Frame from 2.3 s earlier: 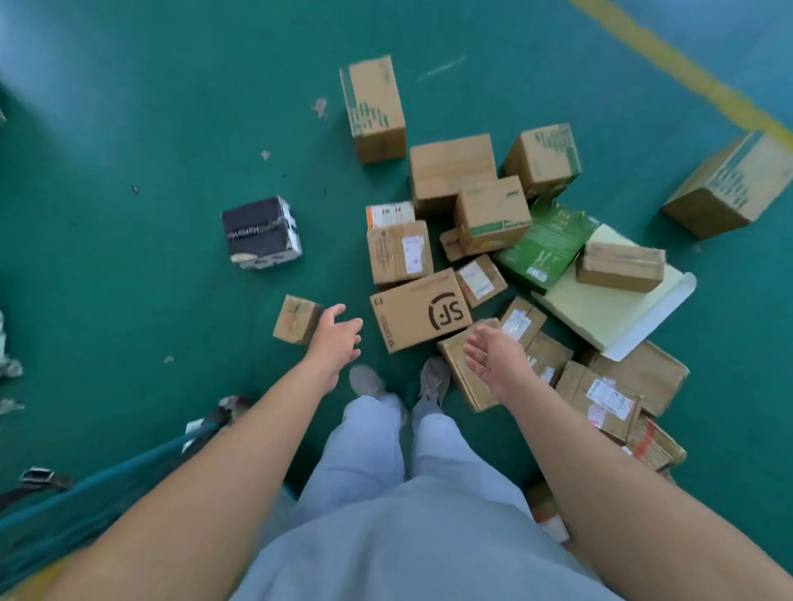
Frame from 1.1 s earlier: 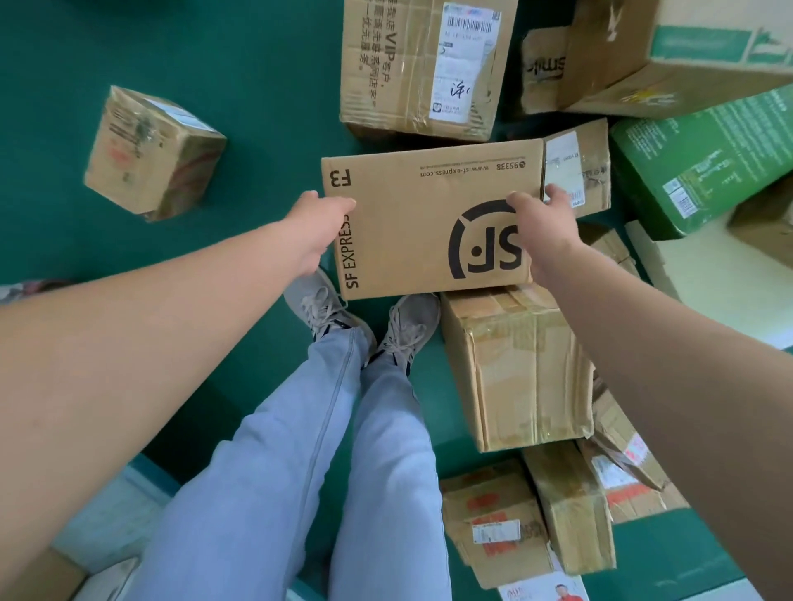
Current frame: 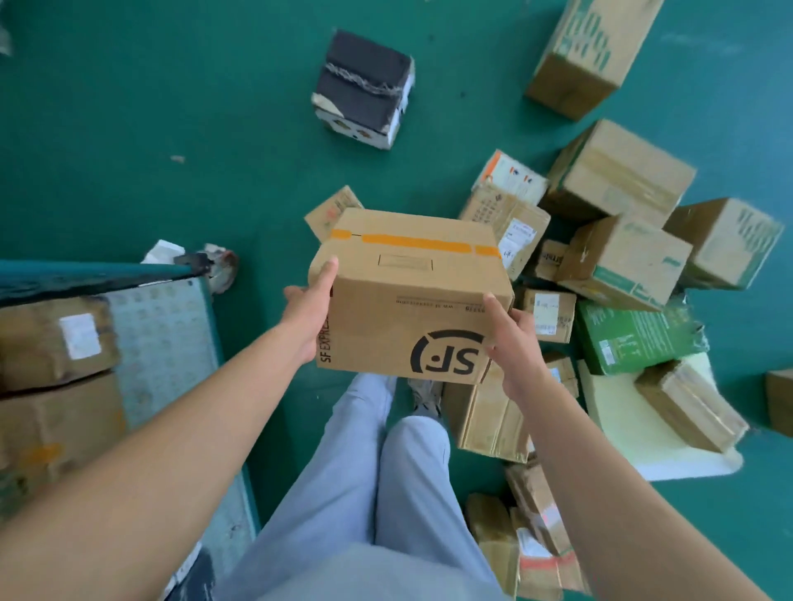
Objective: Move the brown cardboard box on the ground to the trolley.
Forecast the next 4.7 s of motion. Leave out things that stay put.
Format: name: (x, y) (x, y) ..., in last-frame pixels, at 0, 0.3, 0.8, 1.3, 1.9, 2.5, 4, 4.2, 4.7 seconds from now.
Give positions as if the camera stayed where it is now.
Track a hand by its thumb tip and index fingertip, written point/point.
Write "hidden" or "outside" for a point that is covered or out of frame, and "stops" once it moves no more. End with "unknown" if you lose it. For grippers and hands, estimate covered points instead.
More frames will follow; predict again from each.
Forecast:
SF Express cardboard box with orange tape: (409, 297) (367, 341) (181, 518) outside outside outside outside outside outside
left hand: (333, 256)/(311, 286) (240, 322)/(242, 339) outside/(21, 598) outside outside outside outside outside outside
right hand: (489, 299)/(499, 317) (501, 304)/(500, 309) (279, 445)/(342, 414) outside outside outside outside outside outside

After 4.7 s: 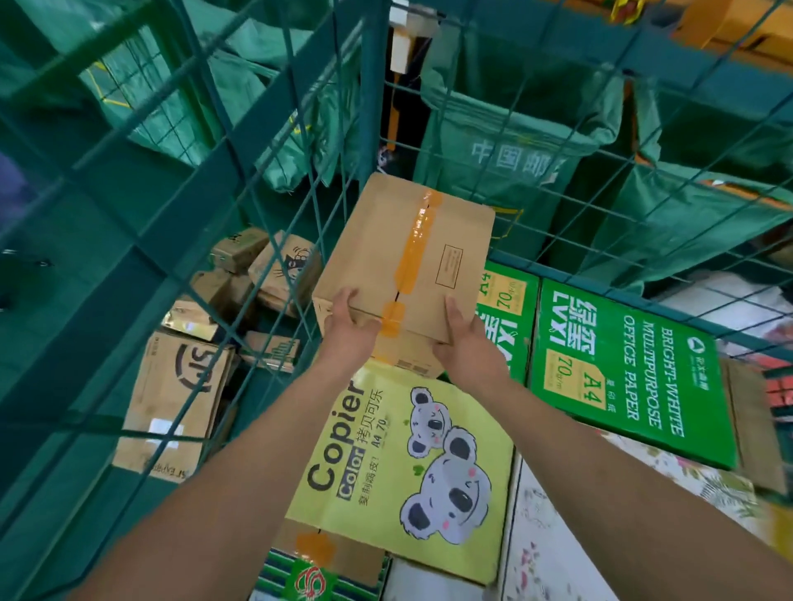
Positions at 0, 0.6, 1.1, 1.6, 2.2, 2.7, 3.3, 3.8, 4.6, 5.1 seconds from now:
left hand: (377, 317)/(357, 285) (384, 321)/(359, 278) (443, 467)/(416, 420) outside unknown
right hand: (437, 341)/(452, 295) (444, 332)/(456, 285) (492, 488)/(522, 436) outside unknown

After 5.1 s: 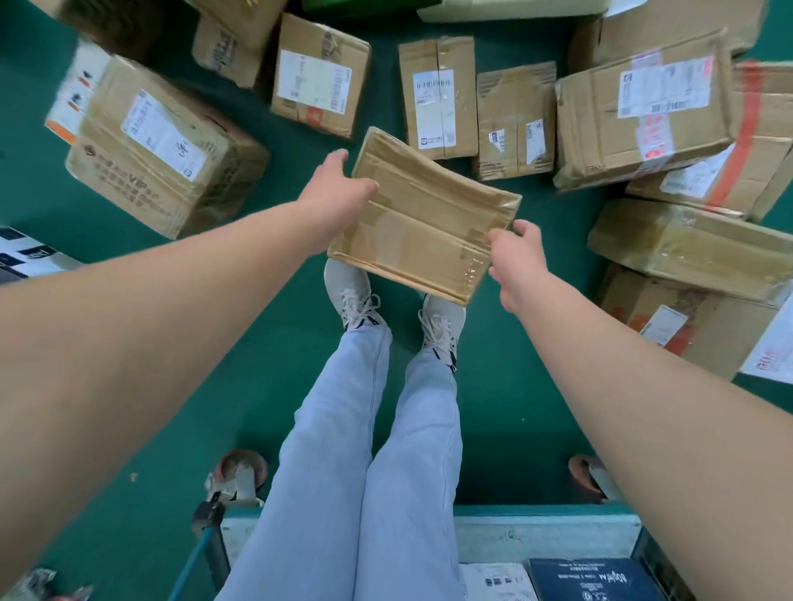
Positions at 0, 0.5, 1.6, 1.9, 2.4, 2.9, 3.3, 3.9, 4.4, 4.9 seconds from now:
plain brown cardboard box with white label: (423, 218) (410, 248) (169, 580) outside outside outside outside outside outside outside
left hand: (369, 179)/(341, 150) (356, 189)/(334, 202) unknown
right hand: (495, 237)/(511, 224) (478, 252)/(503, 267) unknown

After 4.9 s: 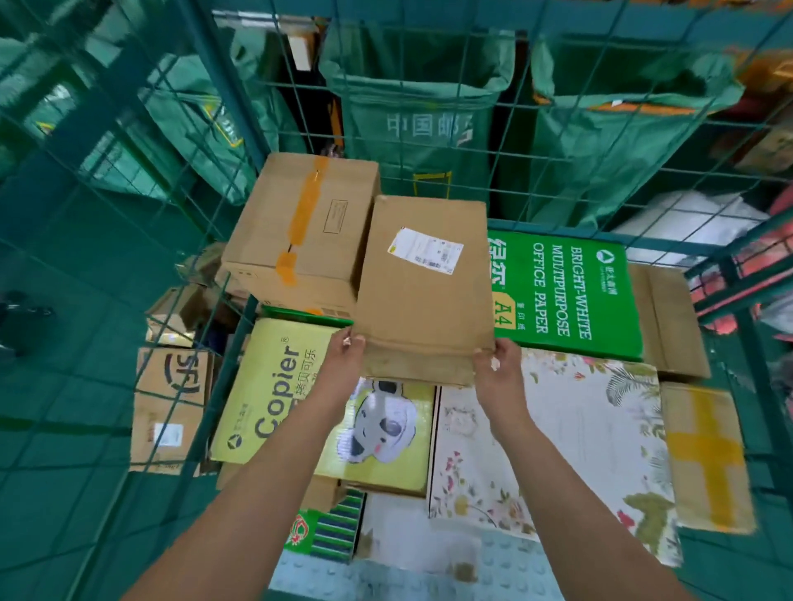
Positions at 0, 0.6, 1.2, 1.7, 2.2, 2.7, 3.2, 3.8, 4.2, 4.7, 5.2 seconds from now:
plain brown cardboard box with white label: (425, 288) (424, 250) (410, 253) (410, 253) (410, 253) (410, 253) hidden hidden hidden hidden hidden
left hand: (360, 334)/(355, 325) (372, 294)/(366, 308) (374, 314)/(361, 325) (413, 484)/(418, 490) outside outside unknown
right hand: (481, 346)/(493, 338) (460, 304)/(473, 298) (481, 316)/(486, 313) (498, 473)/(490, 463) outside outside outside outside outside outside outside

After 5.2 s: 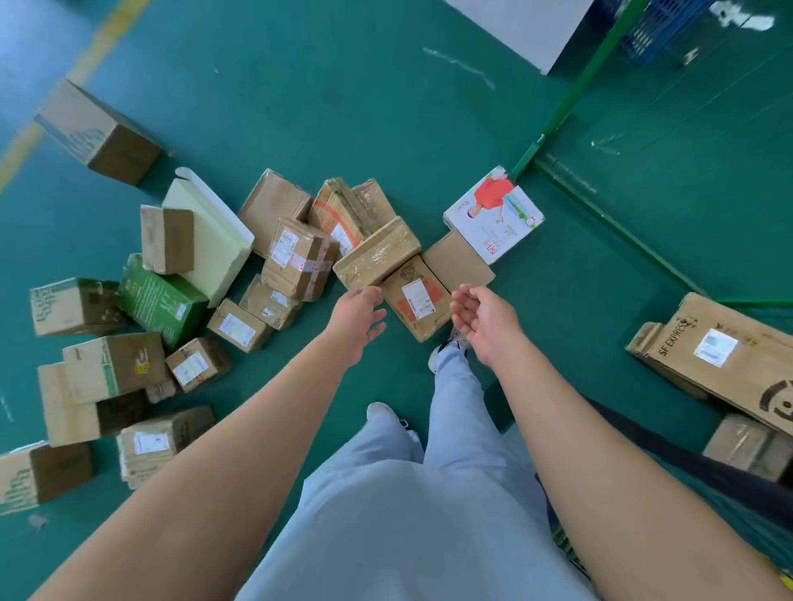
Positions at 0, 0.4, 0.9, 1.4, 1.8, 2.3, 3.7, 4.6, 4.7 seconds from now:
flat taped cardboard box with Chinese lettering: (377, 254) (377, 254) (377, 254) (377, 254) (377, 254) (378, 250) (396, 217) outside outside
left hand: (378, 295)/(380, 291) (412, 250)/(417, 246) (413, 245)/(416, 248) (454, 220)/(447, 213) (430, 223)/(429, 216) (351, 260)/(334, 259) (326, 184)/(329, 202) outside outside
right hand: (471, 294)/(458, 291) (494, 253)/(485, 251) (464, 250)/(458, 250) (486, 255)/(483, 258) (462, 250)/(457, 250) (409, 242)/(411, 235) (488, 209)/(483, 248) outside outside

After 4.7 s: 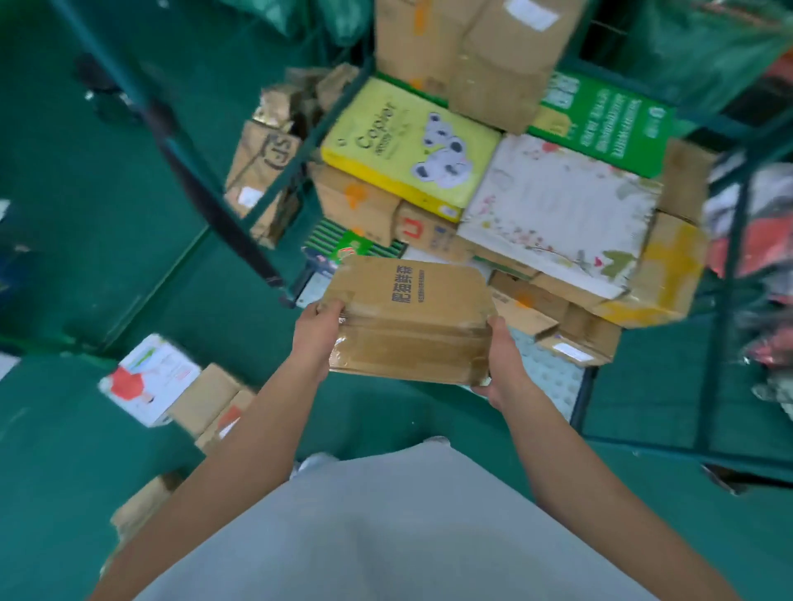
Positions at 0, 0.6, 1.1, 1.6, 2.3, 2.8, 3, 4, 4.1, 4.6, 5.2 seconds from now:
flat taped cardboard box with Chinese lettering: (409, 320) (650, 266) (716, 181) (782, 159) (780, 113) (760, 123) (771, 117) (757, 135) (755, 136) (766, 130) (783, 107)
left hand: (343, 303)/(345, 310) (583, 221)/(572, 221) (646, 146)/(646, 139) (727, 111)/(735, 115) (703, 166)/(719, 143) (714, 142)/(718, 138) (710, 157)/(724, 148) (693, 165)/(696, 156) (695, 176)/(699, 158) (694, 179)/(698, 160) (672, 181)/(664, 170)
right hand: (493, 320)/(481, 330) (721, 321)/(677, 331) (717, 265)/(699, 275) (719, 219)/(704, 236) (725, 176)/(731, 191) (755, 177)/(752, 186) (740, 169)/(742, 183) (749, 186)/(766, 196) (748, 187)/(773, 192) (730, 204)/(750, 188) (702, 206)/(704, 209)

